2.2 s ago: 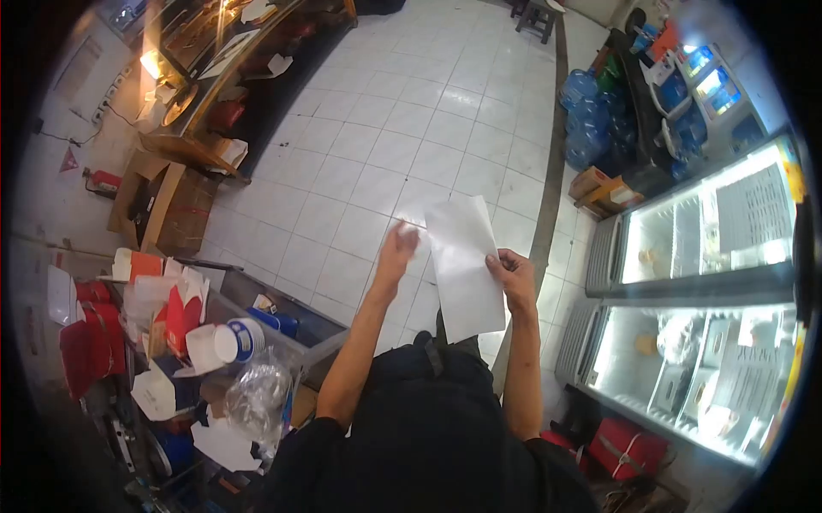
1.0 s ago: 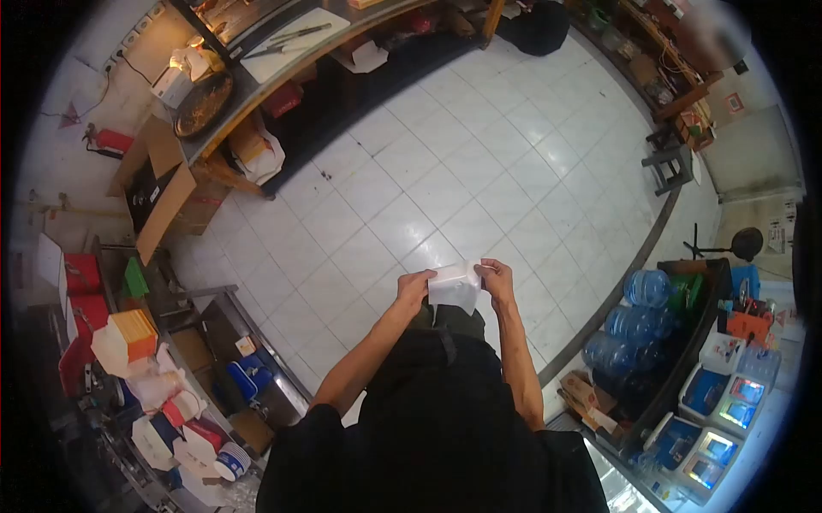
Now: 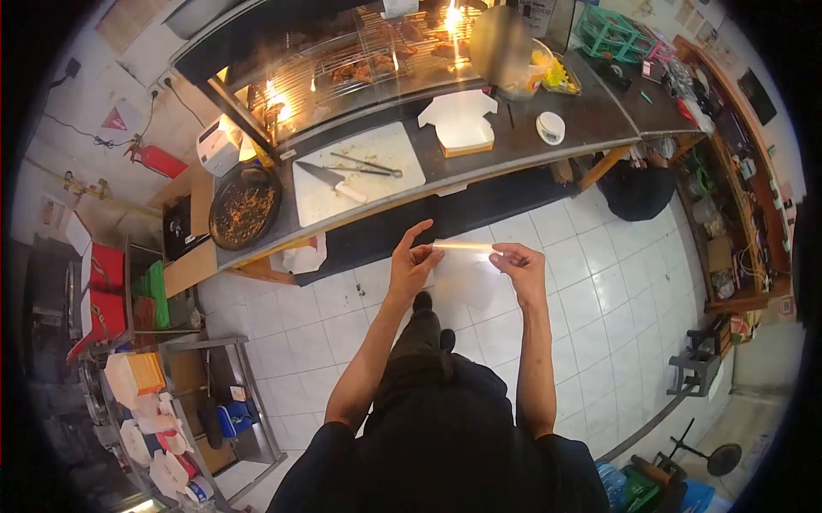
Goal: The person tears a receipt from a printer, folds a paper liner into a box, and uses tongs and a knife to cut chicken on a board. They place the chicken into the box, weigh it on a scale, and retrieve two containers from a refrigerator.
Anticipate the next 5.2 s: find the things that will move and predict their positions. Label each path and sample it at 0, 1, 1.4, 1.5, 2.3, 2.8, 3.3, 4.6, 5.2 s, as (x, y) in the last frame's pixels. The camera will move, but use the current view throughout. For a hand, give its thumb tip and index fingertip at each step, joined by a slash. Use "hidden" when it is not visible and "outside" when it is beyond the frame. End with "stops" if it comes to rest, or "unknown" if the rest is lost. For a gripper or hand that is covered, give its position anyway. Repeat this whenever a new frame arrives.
white paper liner sheet: (464, 267) (486, 94) (495, 82) (499, 83) (503, 74) (504, 79) (500, 80) (498, 75) (503, 81)
left hand: (444, 254)/(435, 225) (472, 87)/(477, 75) (479, 80)/(484, 70) (480, 79)/(485, 69) (487, 76)/(493, 66) (485, 77)/(493, 66) (484, 82)/(489, 70) (484, 82)/(491, 74) (491, 81)/(493, 73)
right hand: (495, 258)/(497, 249) (513, 94)/(509, 84) (517, 85)/(516, 76) (518, 83)/(517, 75) (522, 81)/(517, 72) (524, 84)/(519, 75) (520, 83)/(517, 75) (522, 85)/(515, 77) (521, 93)/(515, 79)

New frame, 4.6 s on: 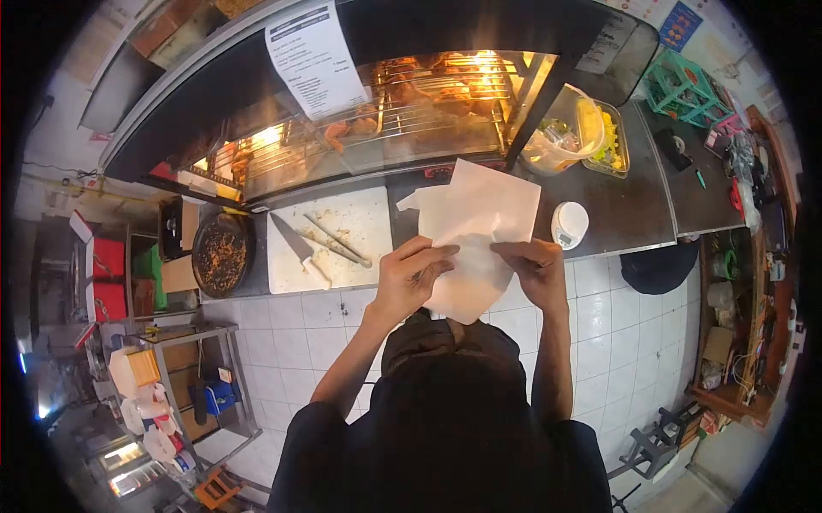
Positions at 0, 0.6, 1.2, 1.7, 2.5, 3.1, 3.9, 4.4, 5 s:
white paper liner sheet: (473, 244) (477, 258) (478, 268) (501, 281) (500, 267) (480, 269) (459, 267) (455, 274) (448, 281)
left hand: (443, 259)/(457, 251) (456, 256)/(461, 248) (432, 265)/(441, 255) (457, 267)/(463, 253) (476, 265)/(482, 260) (465, 260)/(460, 256) (443, 260)/(435, 271) (444, 268)/(437, 266) (445, 276)/(446, 263)
right hand: (509, 258)/(500, 248) (501, 275)/(499, 253) (503, 289)/(501, 274) (514, 293)/(515, 279) (525, 283)/(526, 283) (515, 271)/(516, 273) (492, 266)/(502, 275) (487, 271)/(500, 277) (475, 274)/(479, 273)

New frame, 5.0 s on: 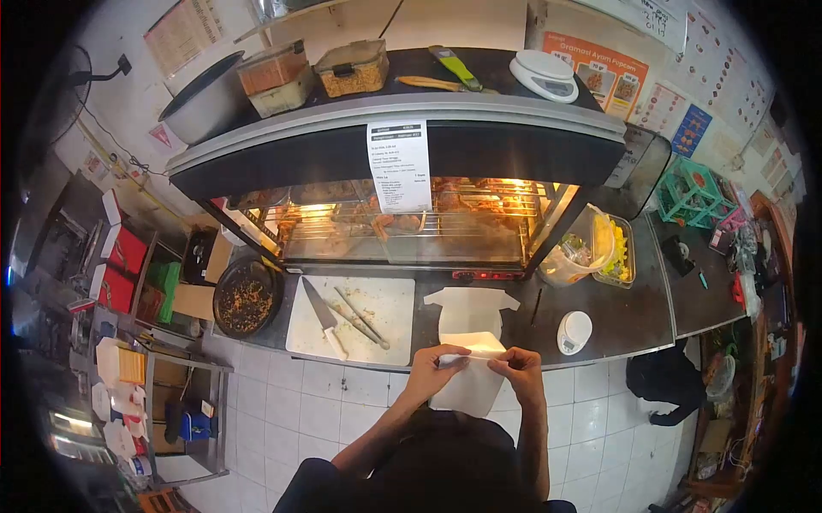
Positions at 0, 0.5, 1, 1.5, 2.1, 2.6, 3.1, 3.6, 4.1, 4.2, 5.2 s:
white paper liner sheet: (471, 367) (475, 365) (472, 360) (475, 346) (478, 350) (475, 334) (464, 340) (454, 361) (461, 334) (459, 330) (474, 343)
left hand: (469, 363)/(471, 353) (477, 364)/(478, 354) (471, 355)/(472, 347) (469, 342)/(473, 332) (469, 336)/(468, 326) (465, 342)/(464, 330) (453, 336)/(456, 326) (450, 339)/(454, 331) (445, 341)/(453, 341) (445, 341)/(453, 343) (458, 360)/(461, 357)
right hand: (495, 363)/(498, 363) (497, 365)/(496, 362) (496, 357)/(497, 351) (498, 347)/(501, 341) (503, 341)/(519, 312) (503, 342)/(512, 319) (500, 362)/(488, 342) (486, 355)/(472, 354) (487, 327)/(483, 325) (490, 342)/(487, 324) (491, 358)/(491, 346)

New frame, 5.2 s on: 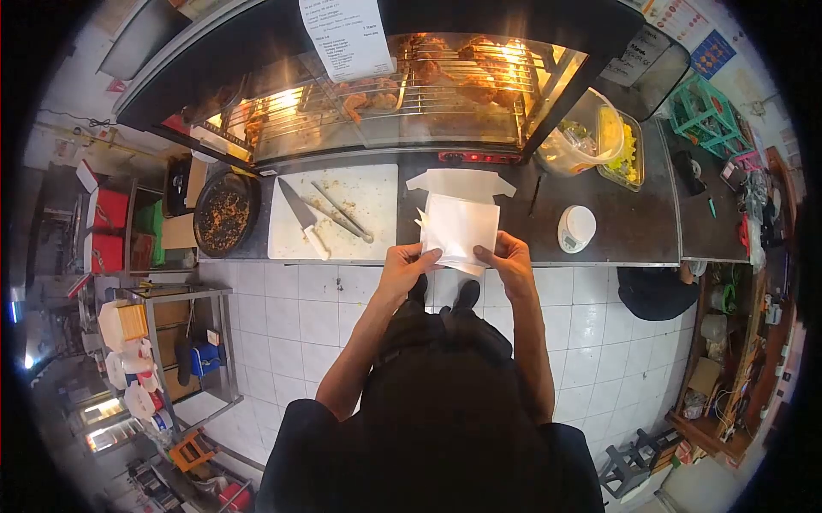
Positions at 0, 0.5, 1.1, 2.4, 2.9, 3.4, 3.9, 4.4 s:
white paper liner sheet: (460, 232) (456, 232) (457, 233) (449, 249) (442, 243) (423, 242) (409, 234) (399, 234)
left hand: (440, 253)/(445, 248) (438, 252)/(440, 248) (437, 253)/(439, 243) (422, 259)/(436, 243) (425, 254)/(429, 235) (409, 238)/(411, 210) (393, 220)/(403, 210) (389, 211)/(399, 199)
right hand: (480, 251)/(480, 237) (483, 256)/(482, 261) (483, 259)/(495, 258) (480, 255)/(483, 238) (465, 262)/(464, 253) (449, 255)/(453, 243) (437, 245)/(445, 230) (438, 245)/(443, 226)

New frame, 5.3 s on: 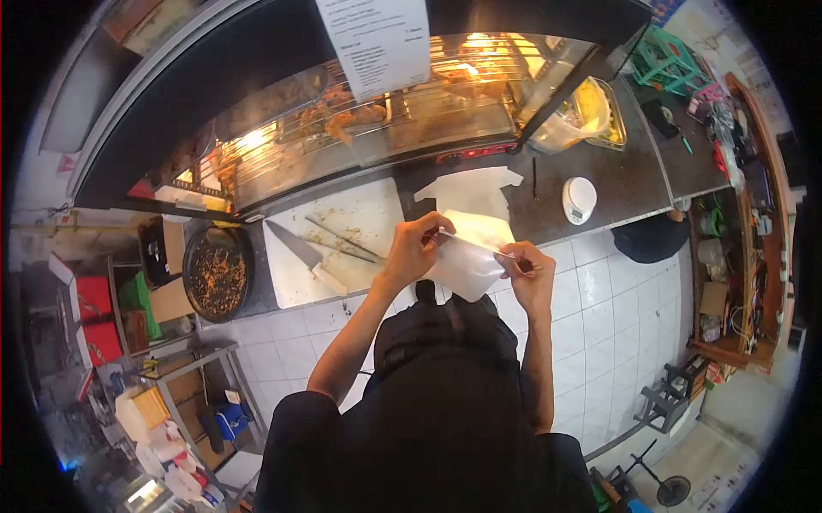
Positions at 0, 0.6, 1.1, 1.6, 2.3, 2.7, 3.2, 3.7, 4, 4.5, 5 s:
white paper liner sheet: (469, 253) (482, 245) (497, 223) (499, 226) (493, 240) (494, 227) (495, 242) (489, 250) (492, 252) (494, 257) (467, 250)
left hand: (446, 235)/(452, 231) (447, 231)/(460, 230) (477, 220)/(471, 222) (487, 215)/(488, 220) (485, 225)/(486, 216) (470, 224)/(479, 214) (466, 220)/(472, 217) (475, 224)/(479, 211) (482, 226)/(486, 213) (487, 226)/(488, 221) (461, 214)/(460, 215)
right hand: (503, 259)/(506, 254) (523, 244)/(523, 240) (529, 224)/(537, 218) (532, 217)/(544, 200) (522, 227)/(520, 223) (528, 230)/(527, 227) (525, 225)/(530, 224) (521, 239)/(524, 219) (511, 231)/(511, 227) (501, 228)/(505, 225) (522, 236)/(524, 234)

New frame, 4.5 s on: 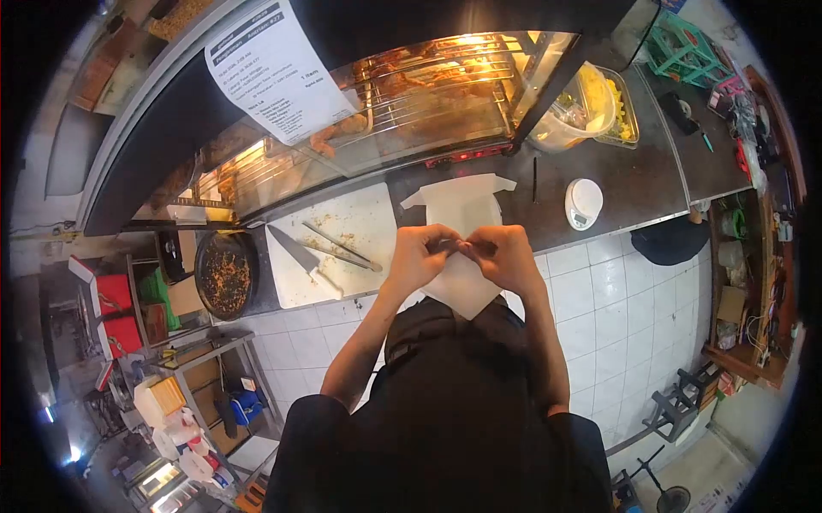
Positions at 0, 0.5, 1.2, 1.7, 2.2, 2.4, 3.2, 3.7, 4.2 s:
white paper liner sheet: (462, 280) (437, 270) (422, 251) (431, 239) (456, 241) (457, 252) (469, 224) stops
left hand: (458, 246)/(460, 240) (431, 233)/(431, 233) (407, 226)/(414, 228) (413, 229)/(424, 229) (448, 249)/(451, 234) (458, 247)/(463, 231) (465, 219)/(461, 207) (460, 218)/(455, 209) (459, 218)/(453, 210)
right hand: (469, 250)/(476, 245) (494, 258)/(498, 254) (467, 256)/(457, 225) (470, 228)/(470, 227) (493, 236)/(497, 228) (505, 232)/(523, 214) (498, 221)/(506, 217) (500, 218)/(510, 215) (470, 227)/(478, 225)

